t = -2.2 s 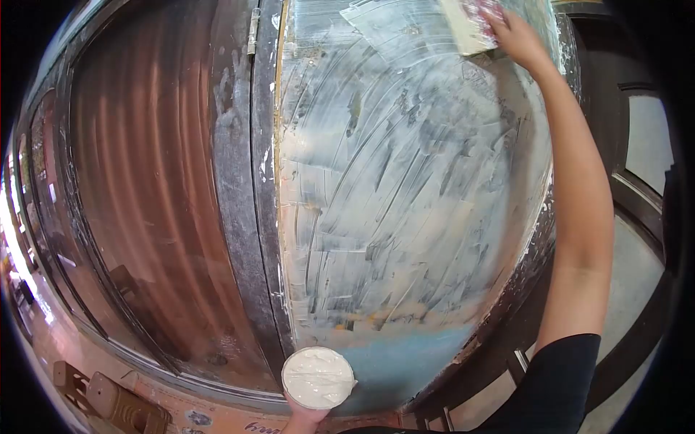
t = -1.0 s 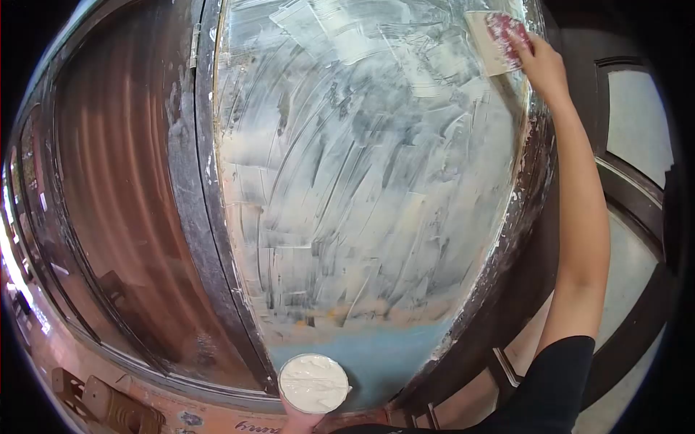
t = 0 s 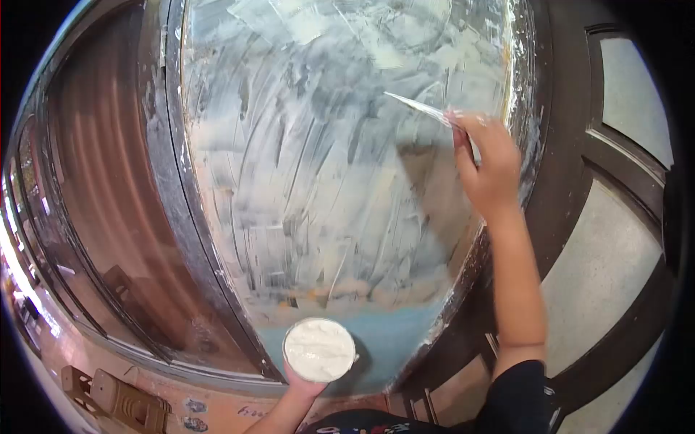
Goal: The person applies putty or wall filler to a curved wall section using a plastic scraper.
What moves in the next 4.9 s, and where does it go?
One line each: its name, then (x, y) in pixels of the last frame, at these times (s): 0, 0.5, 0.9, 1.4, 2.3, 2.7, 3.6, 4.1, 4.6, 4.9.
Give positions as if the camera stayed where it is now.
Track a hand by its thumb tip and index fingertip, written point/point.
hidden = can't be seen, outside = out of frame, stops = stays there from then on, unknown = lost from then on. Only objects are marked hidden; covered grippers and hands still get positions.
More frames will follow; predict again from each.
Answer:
red plastic scraper: (432, 112) (335, 311) (312, 317) (316, 313) (331, 305) (348, 288) (424, 35) (401, 30) (418, 19) (484, 24)
round tub of white putty: (319, 350) (330, 344) (320, 345) (310, 340) (308, 337) (311, 329) (325, 328) (319, 326) (318, 329) (320, 333)
left hand: (290, 339)/(318, 323) (300, 333)/(328, 316) (285, 337)/(311, 318) (277, 333)/(299, 315) (279, 329)/(308, 308) (280, 320)/(306, 299) (293, 319)/(322, 300) (287, 318)/(316, 300) (287, 321)/(315, 302) (290, 325)/(317, 308)
right hand: (460, 140)/(455, 119) (355, 312)/(345, 291) (329, 318)/(312, 301) (331, 324)/(325, 310) (363, 310)/(349, 299) (364, 290)/(364, 282) (444, 11)/(436, 14) (430, 1)/(432, 6) outside (492, 6)/(509, 12)

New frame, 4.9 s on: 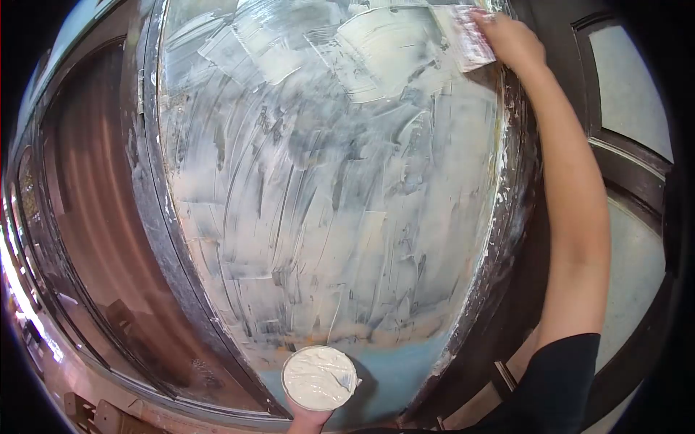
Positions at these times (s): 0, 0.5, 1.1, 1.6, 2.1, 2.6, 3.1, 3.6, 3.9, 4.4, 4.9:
red plastic scraper: (468, 38) (373, 46) (344, 12) (438, 10) outside (469, 44) (422, 61) (378, 57) (499, 81) (486, 81) (470, 94)
round tub of white putty: (319, 378) (328, 376) (320, 378) (310, 381) (299, 391) (292, 396) (297, 397) (302, 398) (302, 404) (324, 401) (331, 401)
left hand: (288, 370)/(314, 354) (297, 369)/(325, 354) (290, 370)/(318, 354) (278, 372)/(305, 357) (271, 380)/(300, 366) (266, 381)/(294, 370) unknown
right hand: (474, 17)/(492, 21) (392, 14)/(407, 16) outside outside outside (478, 31)/(499, 44) (435, 42)/(464, 57) (396, 31)/(429, 41) (513, 60)/(531, 65) (509, 78)/(504, 65) (508, 105)/(515, 106)

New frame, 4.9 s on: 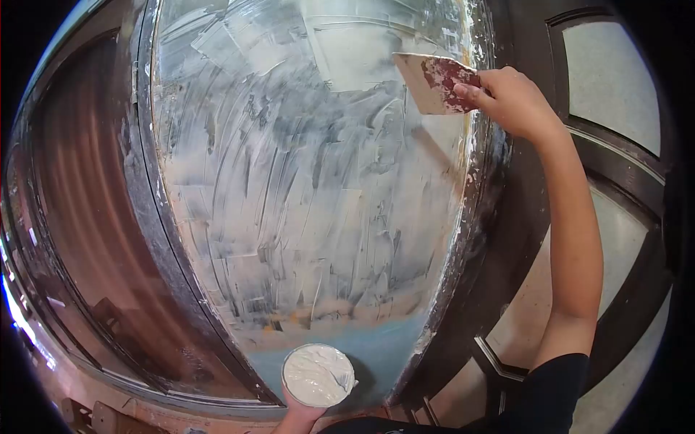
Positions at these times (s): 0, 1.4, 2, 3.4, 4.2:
red plastic scraper: (438, 84) (400, 248) (380, 246) (332, 358) (306, 341)
round tub of white putty: (318, 375) (325, 381) (332, 380) (279, 403) (254, 397)
left hand: (290, 365)/(318, 352) (293, 374)/(321, 357) (299, 373)/(325, 354) (251, 398)/(272, 381) (226, 388)/(253, 376)
right hand: (472, 93)/(480, 94) (397, 276)/(390, 262) (376, 272)/(369, 264) (332, 376)/(329, 371) (311, 361)/(305, 356)

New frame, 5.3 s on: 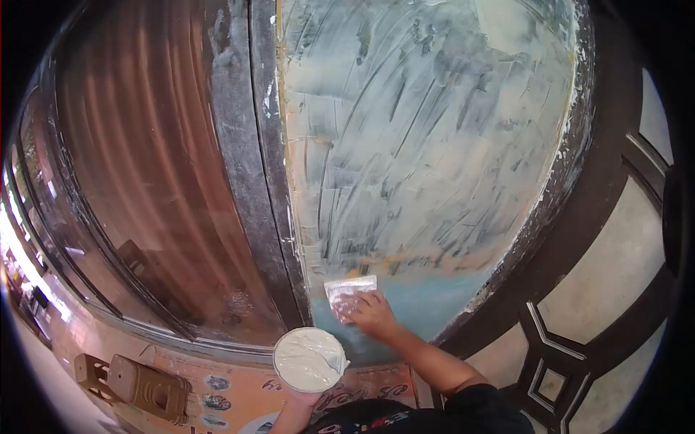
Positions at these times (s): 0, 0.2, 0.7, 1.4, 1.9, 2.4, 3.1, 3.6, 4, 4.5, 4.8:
red plastic scraper: (350, 297) (349, 267) (337, 306) (321, 252) outside (334, 155) (360, 313) (370, 287) (427, 280) (406, 321) (462, 248)
round tub of white putty: (309, 360) (304, 363) (299, 365) (308, 362) (313, 355) (312, 350) (305, 352) (323, 355) (334, 362) (369, 363) (384, 358)
left hand: (279, 352)/(307, 335) (275, 356)/(301, 339) (269, 358)/(295, 340) (276, 356)/(305, 338) (282, 347)/(311, 330) (289, 345)/(309, 328) (275, 344)/(302, 327) (292, 347)/(322, 330) (299, 357)/(331, 335) (334, 358)/(366, 337) (354, 355)/(379, 334)
right hand: (352, 317)/(344, 312) (353, 292)/(345, 285) (337, 324)/(329, 317) (323, 278)/(313, 266) (354, 19)/(343, 4) (346, 180)/(334, 169) (362, 331)/(353, 325) (368, 308)/(362, 302) (424, 302)/(419, 295) (410, 332)/(403, 328) (455, 270)/(453, 266)

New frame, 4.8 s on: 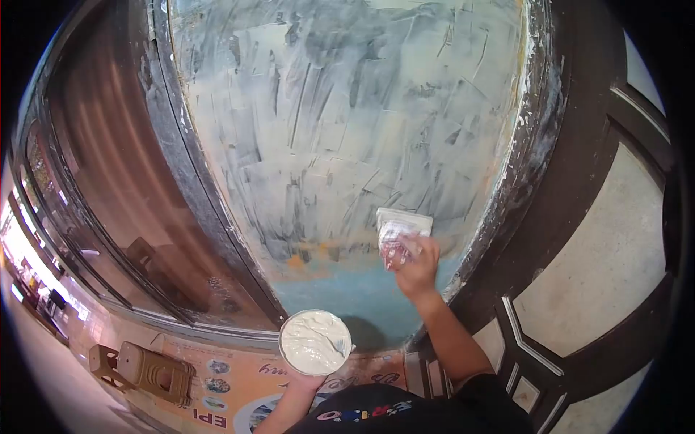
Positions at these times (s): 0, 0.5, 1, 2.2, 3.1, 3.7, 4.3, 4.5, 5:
red plastic scraper: (401, 234) (406, 279) (411, 301) (350, 271) (341, 309) (292, 310) (342, 326) (343, 327) (314, 274)
round tub of white putty: (315, 343) (345, 343) (367, 345) (288, 342) (256, 324) (292, 333) (295, 344) (289, 347) (248, 346)
left hand: (284, 335)/(314, 318) (316, 335)/(344, 317) (339, 340)/(363, 322) (260, 335)/(286, 319) (231, 313)/(258, 301) (266, 322)/(287, 305) (266, 343)/(285, 321) (256, 349)/(277, 323) (221, 339)/(242, 322)
right hand: (393, 259)/(388, 254) (406, 300)/(400, 294) (416, 315)/(408, 308) (355, 280)/(349, 294) (346, 315)/(349, 319) (295, 307)/(295, 291) (358, 329)/(362, 315) (354, 331)/(354, 322) (317, 282)/(315, 286)

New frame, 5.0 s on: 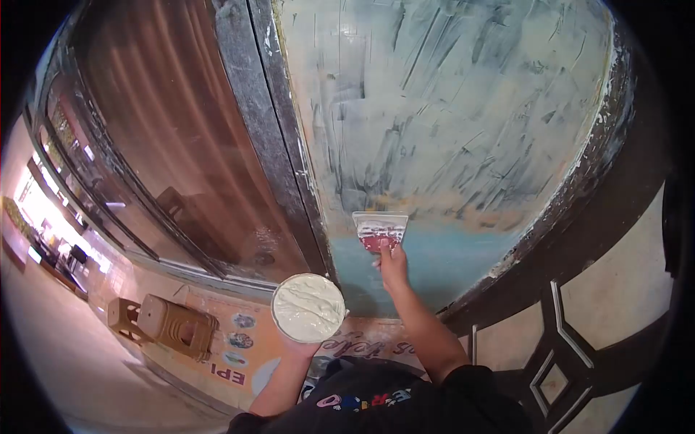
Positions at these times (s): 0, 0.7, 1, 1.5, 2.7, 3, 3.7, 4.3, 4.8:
red plastic scraper: (380, 231) (375, 263) (371, 253) (420, 243) (448, 280) (462, 256) (432, 234) (396, 242) (379, 260)
round tub of white putty: (308, 308) (289, 293) (294, 298) (310, 304) (392, 303) (406, 297) (409, 285) (370, 286) (341, 278)
left hand: (277, 299)/(305, 280) (263, 278)/(293, 267) (269, 283)/(301, 272) (281, 289)/(312, 276) (360, 294)/(393, 278) (381, 286)/(407, 271) (380, 272)/(409, 255) (337, 274)/(368, 257) (314, 266)/(340, 251)
right hand: (383, 240)/(379, 244) (381, 265)/(377, 270) (376, 258)/(376, 261) (426, 247)/(420, 249) (453, 283)/(451, 287) (468, 269)/(468, 263) (454, 236)/(451, 227) (414, 242)/(413, 227) (387, 248)/(387, 246)

